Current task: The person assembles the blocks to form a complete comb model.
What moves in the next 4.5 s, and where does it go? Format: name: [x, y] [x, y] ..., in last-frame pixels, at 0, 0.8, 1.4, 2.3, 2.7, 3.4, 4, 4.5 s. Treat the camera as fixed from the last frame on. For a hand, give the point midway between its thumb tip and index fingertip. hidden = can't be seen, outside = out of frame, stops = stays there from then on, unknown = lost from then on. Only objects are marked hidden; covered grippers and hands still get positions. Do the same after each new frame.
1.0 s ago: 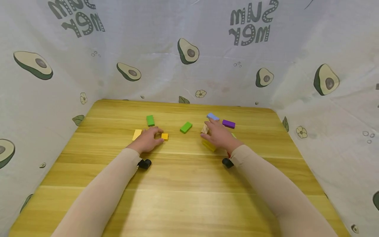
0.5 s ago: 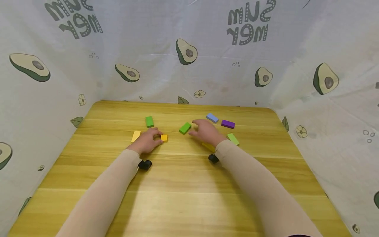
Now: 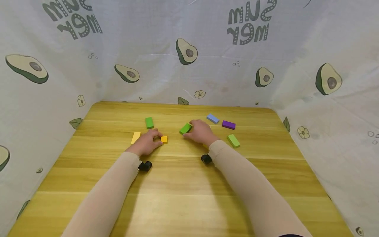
green rectangular block: [185, 128] [185, 129] [188, 122] [188, 118] stops
right hand: [193, 129] [192, 130] [195, 123] [195, 119] [194, 118] [194, 116] [199, 114] [210, 120]

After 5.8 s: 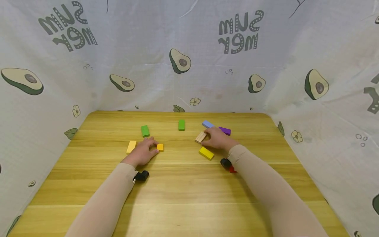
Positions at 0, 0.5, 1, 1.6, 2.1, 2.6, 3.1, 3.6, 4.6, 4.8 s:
natural wood rectangular block: [201, 137] [200, 137] [202, 137] [201, 136] [201, 137] [202, 137] [196, 134] [183, 135] stops
right hand: [209, 139] [207, 138] [208, 138] [208, 138] [208, 138] [208, 138] [203, 135] [190, 136] stops

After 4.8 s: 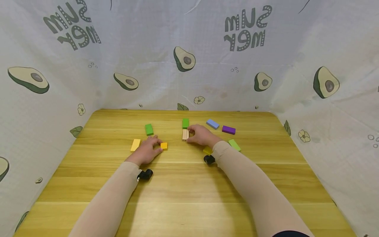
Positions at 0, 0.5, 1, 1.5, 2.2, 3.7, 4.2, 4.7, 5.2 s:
right hand: [194, 136] [193, 135] [193, 135] [193, 134] [193, 134] [207, 135] [215, 148] [217, 153] [218, 153]

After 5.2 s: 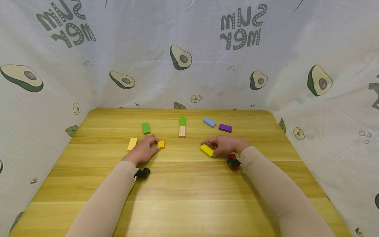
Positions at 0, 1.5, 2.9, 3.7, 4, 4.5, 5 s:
bright yellow rectangular block: [207, 150] [206, 151] [183, 144] stops
right hand: [214, 151] [213, 153] [191, 145] stops

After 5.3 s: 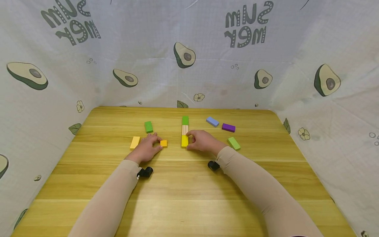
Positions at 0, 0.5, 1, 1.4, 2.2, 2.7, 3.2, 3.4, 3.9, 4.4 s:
right hand: [193, 143] [193, 142] [200, 135] [217, 128] [238, 134] [239, 137] [238, 139] [239, 137] [238, 134] [238, 134]

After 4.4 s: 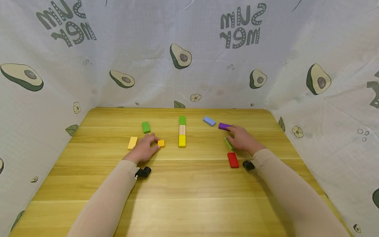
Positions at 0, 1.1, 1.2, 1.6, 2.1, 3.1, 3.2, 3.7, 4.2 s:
small orange cube: [161, 144] [161, 144] [161, 144] [161, 143] [173, 153] [181, 153] stops
right hand: [234, 133] [236, 144] stops

